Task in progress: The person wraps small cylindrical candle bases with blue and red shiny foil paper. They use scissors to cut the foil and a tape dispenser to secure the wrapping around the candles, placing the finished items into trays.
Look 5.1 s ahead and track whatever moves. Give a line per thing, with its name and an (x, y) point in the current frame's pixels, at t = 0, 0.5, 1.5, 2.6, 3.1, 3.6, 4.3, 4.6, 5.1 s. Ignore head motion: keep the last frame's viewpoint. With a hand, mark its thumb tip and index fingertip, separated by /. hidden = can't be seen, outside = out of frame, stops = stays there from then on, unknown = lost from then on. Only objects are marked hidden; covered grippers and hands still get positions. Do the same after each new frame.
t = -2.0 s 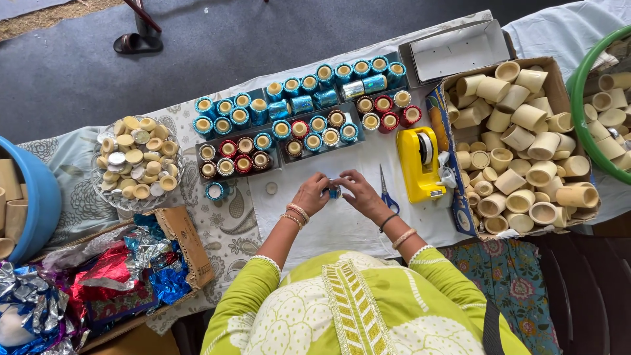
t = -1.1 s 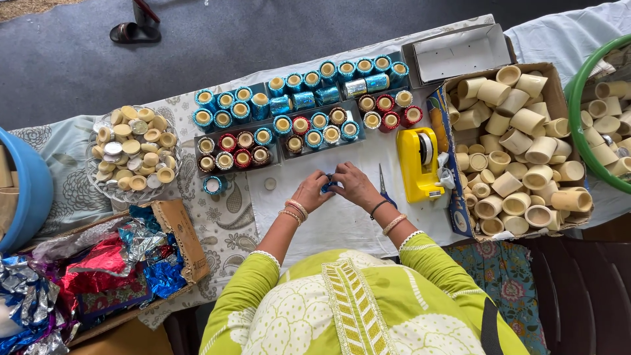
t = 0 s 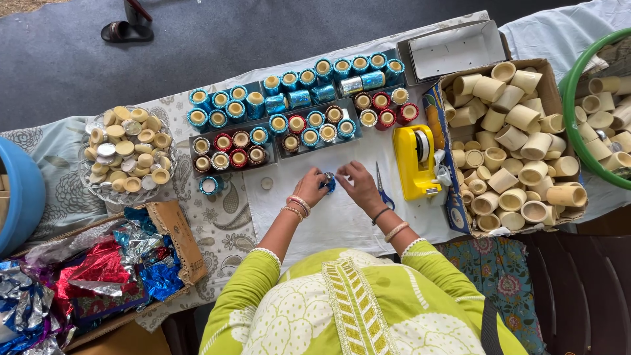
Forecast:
left hand: (327, 189)/(326, 182) (326, 186)/(326, 184) (321, 204)/(328, 196) (322, 199)/(327, 196) (321, 200)/(328, 193) (322, 199)/(327, 194) (317, 196)/(323, 192) stops
right hand: (336, 178)/(339, 173) (335, 194)/(334, 189) (334, 195)/(333, 190) (330, 183)/(327, 175) (331, 173)/(327, 171) (329, 182)/(326, 178) (326, 174)/(323, 172) (329, 180)/(326, 178) (331, 178)/(328, 170)

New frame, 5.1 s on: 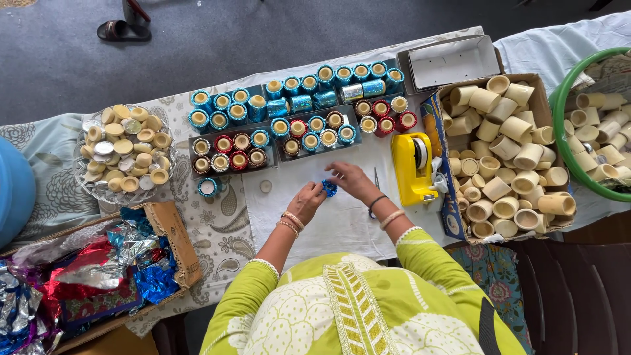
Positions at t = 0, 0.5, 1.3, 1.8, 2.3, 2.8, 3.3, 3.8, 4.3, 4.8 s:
piece of clear tape: hidden hidden hidden hidden hidden (433, 174) (435, 198) (433, 197) (391, 213) (334, 186)
left hand: (315, 199)/(322, 194) (314, 198)/(322, 193) (321, 195)/(324, 192) (329, 194)/(331, 191) stops
right hand: (330, 182)/(327, 173) (342, 194)/(333, 189) (333, 197)/(331, 191) (383, 190)/(385, 183) (440, 193)/(445, 190) (437, 185)/(439, 184) (437, 198)/(441, 198) (435, 196)/(433, 195) (393, 210)/(393, 209) (337, 189)/(339, 187)

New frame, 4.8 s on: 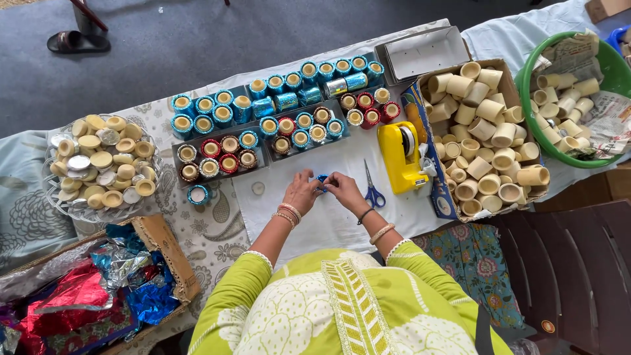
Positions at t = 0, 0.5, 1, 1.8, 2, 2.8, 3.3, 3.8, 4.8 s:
left hand: (320, 193)/(320, 188) (319, 194)/(318, 187) (319, 197)/(320, 190) (317, 196)/(317, 185) (315, 196)/(316, 187) (309, 196)/(314, 193) (311, 180)/(313, 176) (318, 177)/(315, 177) (311, 174)/(310, 171)
right hand: (325, 185)/(327, 183) (322, 188)/(324, 184) (325, 188)/(324, 184) (320, 184)/(320, 176) (317, 184)/(317, 176) (322, 187)/(323, 169) (334, 174)/(330, 172) (323, 177)/(324, 173) (327, 178)/(329, 170)

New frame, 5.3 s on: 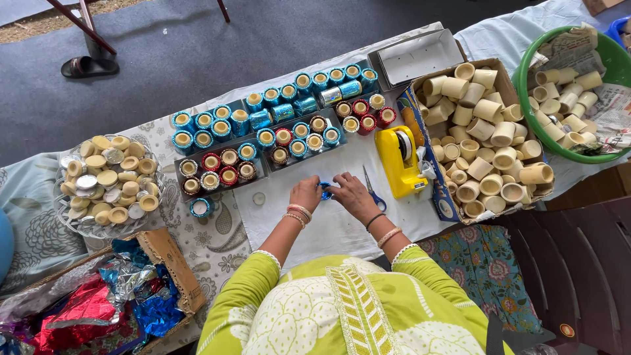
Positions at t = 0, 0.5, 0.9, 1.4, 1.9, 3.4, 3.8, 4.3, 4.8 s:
dark blue foil-wrapped candle base: (324, 190) (322, 191) (321, 190) (320, 188) (322, 188) (324, 188) (325, 188) (320, 189) (308, 194)
small white tealight disc: (258, 198) (258, 198) (258, 198) hidden hidden (324, 187) (325, 187) (321, 188) (308, 193)
left hand: (320, 187)/(317, 185) (317, 184)/(314, 177) (311, 184)/(310, 179) (268, 206)/(270, 189) (287, 197)/(281, 180) (317, 190)/(319, 186) (319, 188)/(319, 185) (321, 202)/(317, 173) (313, 203)/(305, 185)
right hand: (335, 197)/(327, 191) (332, 201)/(328, 190) (328, 198)/(326, 193) (340, 184)/(341, 177) (325, 184)/(326, 176) (332, 194)/(330, 190) (328, 196)/(329, 193) (344, 199)/(345, 192) (341, 223)/(343, 208)

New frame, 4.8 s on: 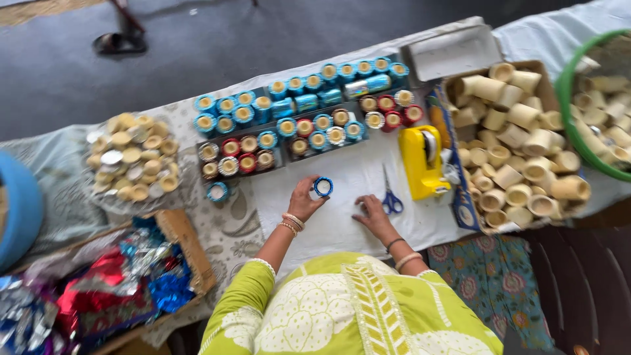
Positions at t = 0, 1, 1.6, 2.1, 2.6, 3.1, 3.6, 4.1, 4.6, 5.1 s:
dark blue foil-wrapped candle base: (322, 186) (231, 198) (228, 196) (222, 196) stops
small white tealight disc: (322, 186) (231, 197) (227, 195) stops
left hand: (327, 196)/(320, 177) (245, 203)/(223, 194) (241, 201)/(218, 191) (260, 217)/(241, 205) (292, 277)/(298, 257) (261, 257)/(258, 265) (131, 260)/(92, 261) (146, 295)/(127, 297) (140, 304)/(136, 298) (179, 290)/(178, 281)
right hand: (353, 218)/(357, 204) (345, 224)/(347, 209) (344, 226)/(347, 210) (343, 225)/(346, 210) (344, 224)/(346, 209) (345, 228)/(344, 212) (346, 226)/(341, 210) (344, 221)/(342, 206) (343, 213)/(344, 203) (326, 213)/(326, 206)

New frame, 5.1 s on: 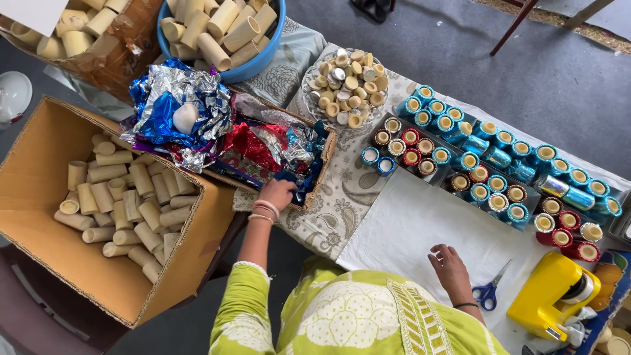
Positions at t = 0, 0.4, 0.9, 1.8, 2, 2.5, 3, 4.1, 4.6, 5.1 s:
red foil sheet: (255, 145) (255, 145) (255, 145) (255, 145) (261, 144) (246, 148) (275, 165) (275, 172) (275, 182) (260, 183)
light blue and silver foil piece: (301, 146) (301, 146) (301, 146) (301, 146) (301, 146) (289, 154) (312, 163) (300, 157) (290, 163) (281, 163)
left hand: (289, 192)/(293, 186) (212, 152)/(208, 144) (203, 149)/(203, 136) (205, 133)/(203, 130) (247, 141)/(236, 134) (223, 150)/(223, 136) (303, 186)/(309, 182) (266, 182)/(261, 173) (270, 194)/(266, 180) (257, 200)/(253, 186)
right hand: (429, 256)/(434, 251) (429, 260)/(431, 255) (427, 266)/(428, 261) (423, 266)/(423, 262) (422, 263)/(423, 259) (422, 263)/(424, 258) (382, 200)/(377, 195) (311, 187)/(308, 172) (298, 190)/(286, 170) (290, 190)/(284, 169)

